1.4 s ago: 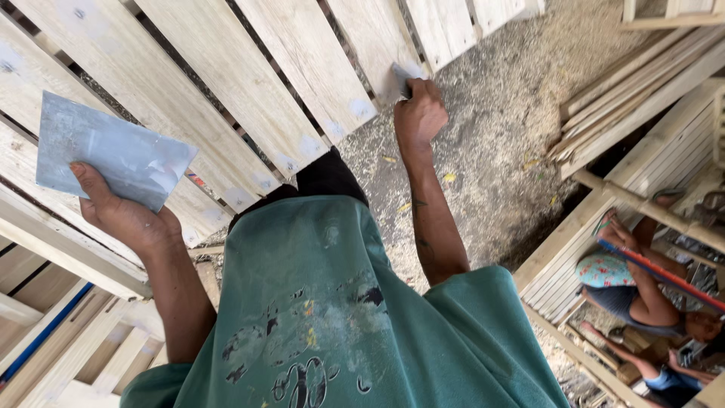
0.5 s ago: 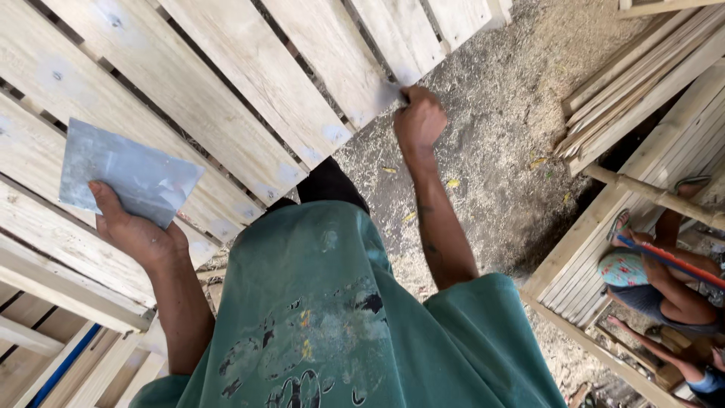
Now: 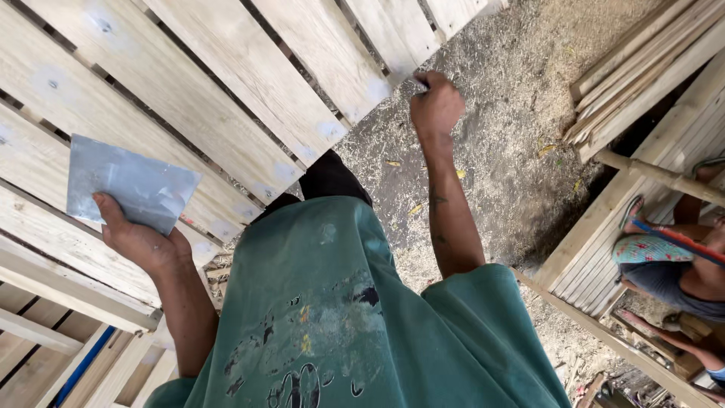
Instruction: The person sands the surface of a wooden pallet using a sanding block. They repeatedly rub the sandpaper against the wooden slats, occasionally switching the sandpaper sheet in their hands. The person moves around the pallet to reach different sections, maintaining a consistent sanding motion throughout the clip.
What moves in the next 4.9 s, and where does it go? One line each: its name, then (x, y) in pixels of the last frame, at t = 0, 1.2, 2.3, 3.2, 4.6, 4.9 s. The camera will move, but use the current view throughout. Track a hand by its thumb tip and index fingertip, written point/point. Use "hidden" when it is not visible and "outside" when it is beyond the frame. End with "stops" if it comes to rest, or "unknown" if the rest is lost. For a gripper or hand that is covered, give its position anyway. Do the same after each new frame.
large metal putty plate: (129, 185) (140, 161) (171, 152) (230, 93) outside (21, 356)
small metal putty scraper: (412, 85) (449, 17) (469, 1) (372, 94) (132, 338) (169, 369)
left hand: (90, 199)/(111, 178) (107, 176)/(123, 154) (144, 164)/(156, 144) (202, 109)/(215, 93) outside/(65, 328) outside/(69, 355)
right hand: (433, 89)/(420, 82) (464, 25)/(458, 17) (487, 5)/(481, 1) (372, 88)/(368, 91) (118, 333)/(102, 336) (169, 369)/(151, 371)

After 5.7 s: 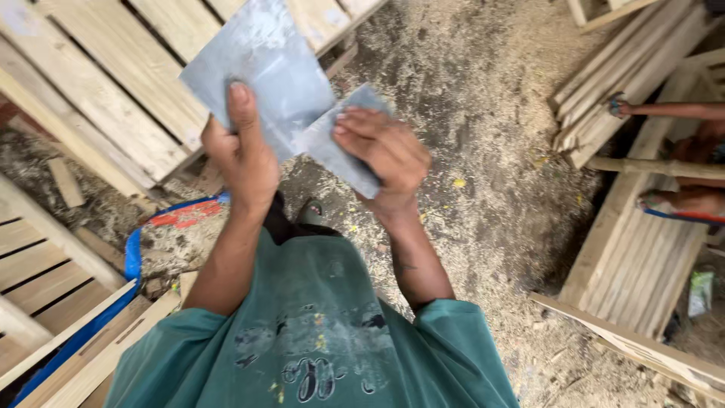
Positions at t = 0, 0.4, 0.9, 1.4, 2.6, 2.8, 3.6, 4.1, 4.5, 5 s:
large metal putty plate: (258, 75) (295, 98) (336, 114) (285, 109) (78, 263) (56, 254) outside outside outside (116, 211)
small metal putty scraper: (346, 139) (362, 200) (393, 177) (413, 155) (380, 228) (355, 209) (4, 200) (17, 145) (33, 175) (42, 29)
left hand: (240, 98)/(261, 124) (276, 104)/(294, 104) (310, 128)/(326, 153) (269, 112)/(287, 137) (45, 288)/(61, 265) (20, 279)/(40, 252) outside outside outside (101, 232)/(115, 223)
right hand: (332, 141)/(336, 137) (373, 200)/(362, 190) (390, 169)/(394, 171) (410, 133)/(402, 135) (387, 239)/(378, 227) (364, 222)/(359, 220) outside/(4, 197) (5, 135)/outside (49, 169)/(18, 171) (57, 37)/(42, 42)

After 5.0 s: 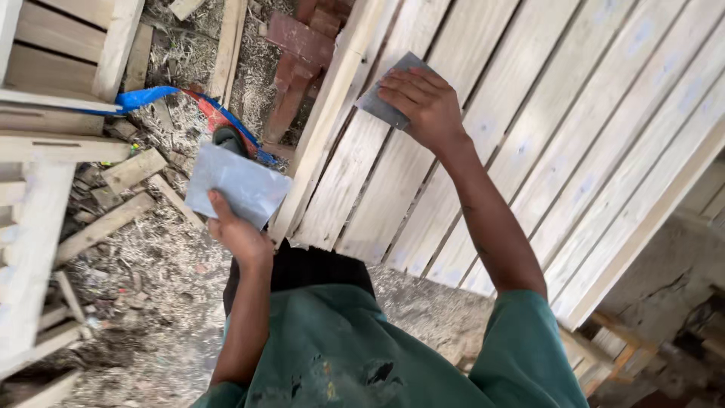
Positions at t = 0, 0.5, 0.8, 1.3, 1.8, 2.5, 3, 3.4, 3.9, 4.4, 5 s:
large metal putty plate: (237, 186) (234, 205) (233, 203) (235, 203) (221, 191) (201, 244) (200, 292) (347, 309) (457, 288) (344, 330) (353, 263)
small metal putty scraper: (397, 91) (392, 60) (399, 74) (390, 60) (405, 142) (278, 348) outside (358, 407) outside (390, 401) (350, 322)
left hand: (210, 193)/(222, 185) (213, 221)/(227, 213) (213, 220)/(226, 209) (216, 220)/(228, 207) (200, 208)/(212, 185) (123, 289)/(165, 296) (98, 341)/(200, 279) (287, 342)/(329, 294) (427, 295)/(433, 268) (288, 363)/(334, 312) (295, 268)/(325, 238)
right hand: (394, 101)/(385, 95) (392, 76)/(373, 71) (400, 87)/(386, 83) (390, 77)/(371, 70) (430, 151)/(406, 135) (249, 351)/(255, 338) outside outside/(348, 404) (496, 399)/(497, 404) (366, 375)/(378, 390) (351, 309)/(345, 313)

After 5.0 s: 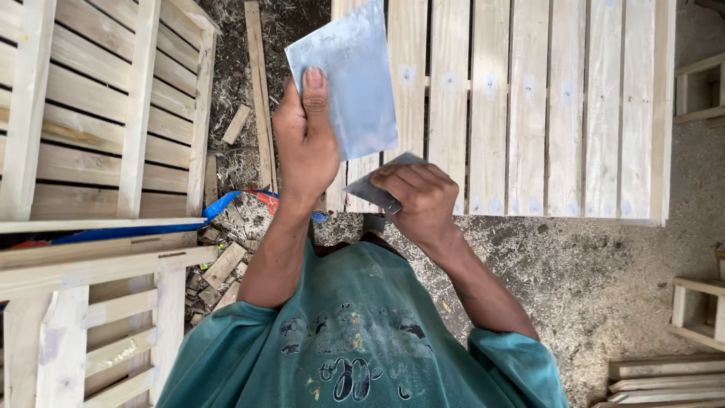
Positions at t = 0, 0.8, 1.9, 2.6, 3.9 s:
large metal putty plate: (346, 82) (246, 79) (259, 134) (193, 135) (249, 196)
small metal putty scraper: (385, 184) (390, 151) (371, 173) (308, 151) (391, 94)
left hand: (311, 73)/(330, 87) (201, 95)/(238, 86) (200, 165)/(238, 126) (161, 182)/(208, 196) (220, 203)/(231, 195)
right hand: (381, 174)/(378, 175) (383, 146)/(378, 148) (358, 174)/(367, 180) (283, 159)/(285, 151) (391, 102)/(385, 96)

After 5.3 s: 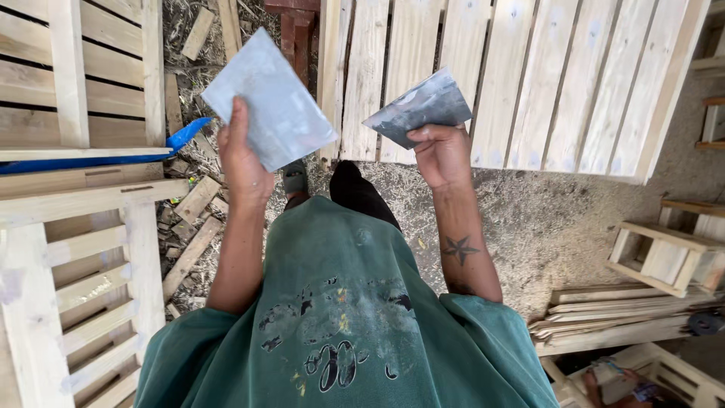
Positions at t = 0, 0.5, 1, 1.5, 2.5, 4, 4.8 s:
large metal putty plate: (268, 101) (444, 142) (713, 330) outside outside outside outside
small metal putty scraper: (421, 110) (466, 222) (643, 363) outside outside outside outside
left hand: (234, 107)/(250, 95) (420, 175)/(436, 149) (687, 348)/(695, 322) outside outside outside outside
right hand: (418, 135)/(430, 99) (474, 235)/(476, 213) (648, 351)/(657, 349) outside outside outside outside

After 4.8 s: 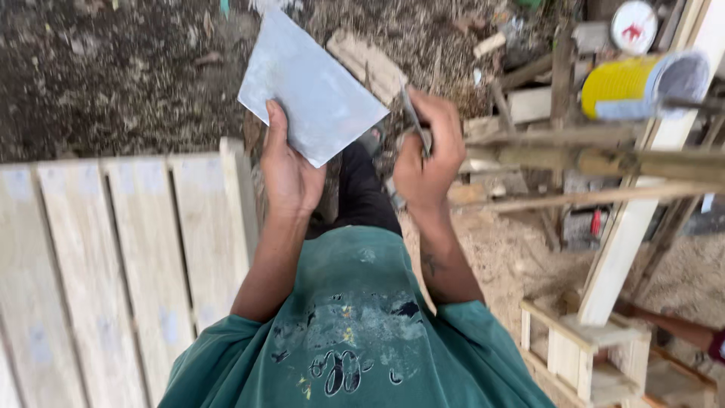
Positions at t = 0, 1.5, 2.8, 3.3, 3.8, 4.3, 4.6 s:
large metal putty plate: (308, 88) outside outside outside outside outside outside
small metal putty scraper: (416, 119) outside outside outside outside outside outside
left hand: (270, 111)/(296, 88) outside outside outside outside outside outside
right hand: (411, 130)/(406, 97) outside outside outside outside outside outside

